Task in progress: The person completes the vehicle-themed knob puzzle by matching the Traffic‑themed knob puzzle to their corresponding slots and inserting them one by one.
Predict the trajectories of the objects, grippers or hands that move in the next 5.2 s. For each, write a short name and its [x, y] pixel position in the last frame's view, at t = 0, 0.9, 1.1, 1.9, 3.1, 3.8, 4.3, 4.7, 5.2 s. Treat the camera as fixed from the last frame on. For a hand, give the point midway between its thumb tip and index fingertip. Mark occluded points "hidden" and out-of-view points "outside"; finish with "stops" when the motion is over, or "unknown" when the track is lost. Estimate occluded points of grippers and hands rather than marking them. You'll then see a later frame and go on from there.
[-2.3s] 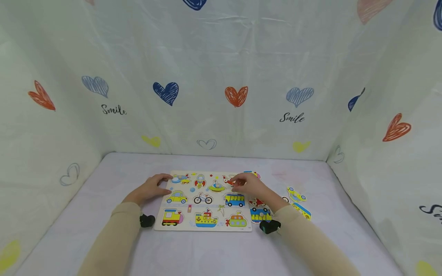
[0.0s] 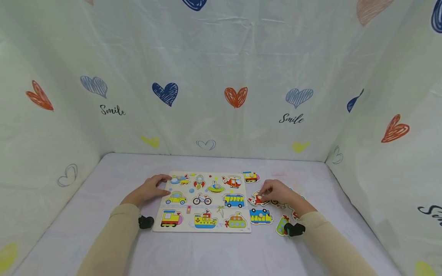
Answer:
red helicopter puzzle piece: [258, 199] [242, 185] [239, 184] [231, 181] stops
right hand: [257, 199] [243, 185] [239, 183] [230, 180] [229, 181] [229, 182] [229, 182] [229, 182] [238, 180]

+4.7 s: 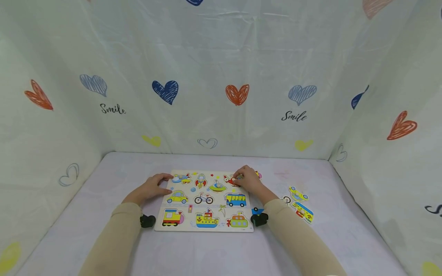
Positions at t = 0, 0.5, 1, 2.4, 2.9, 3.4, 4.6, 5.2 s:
yellow car puzzle piece: [297, 193] [297, 193] [297, 193] [298, 194] [298, 193] [294, 189] [258, 191] [235, 196]
right hand: [231, 181] [240, 179] [256, 183] [296, 198] [296, 198] [293, 193] [255, 191] [233, 196]

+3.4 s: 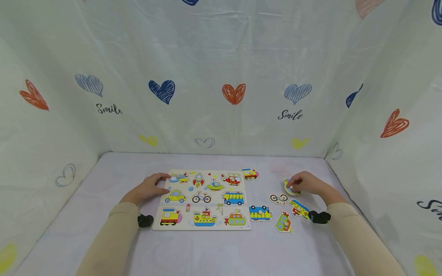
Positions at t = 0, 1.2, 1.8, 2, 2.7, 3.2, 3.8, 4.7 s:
yellow car puzzle piece: [291, 187] [255, 189] [233, 194] [223, 196] [199, 200] [190, 196] [176, 194] [173, 196]
right hand: [289, 191] [252, 190] [230, 195] [221, 196] [199, 204] [188, 202] [175, 196] [172, 197]

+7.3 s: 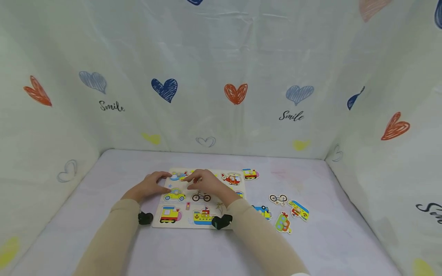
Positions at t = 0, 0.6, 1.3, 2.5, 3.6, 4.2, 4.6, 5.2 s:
bicycle puzzle piece: [278, 199] [278, 199] [278, 199] [278, 199] [275, 198] [271, 199] [266, 196] [252, 191]
right hand: [182, 186] [200, 190] [233, 191] [277, 203] [277, 200] [270, 198] [265, 195] [250, 190]

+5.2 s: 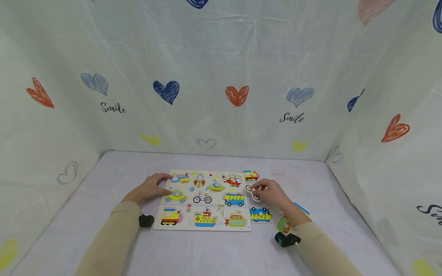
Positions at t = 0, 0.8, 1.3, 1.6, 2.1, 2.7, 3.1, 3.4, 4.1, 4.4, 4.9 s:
bicycle puzzle piece: [253, 192] [230, 190] [217, 193] [212, 193] [206, 195] [203, 197] stops
right hand: [251, 192] [227, 189] [213, 192] [208, 193] [202, 194] [199, 197] [198, 198] [197, 198] [197, 199] [197, 200] [200, 198]

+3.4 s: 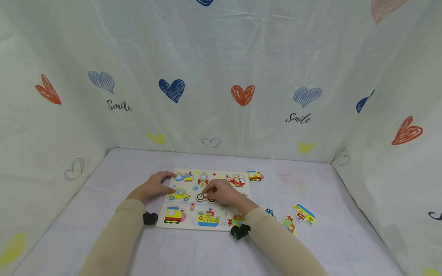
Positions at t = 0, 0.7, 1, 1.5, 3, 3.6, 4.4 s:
right hand: [201, 198] [200, 198] [200, 199] [203, 197] [230, 198] [248, 208] [261, 218]

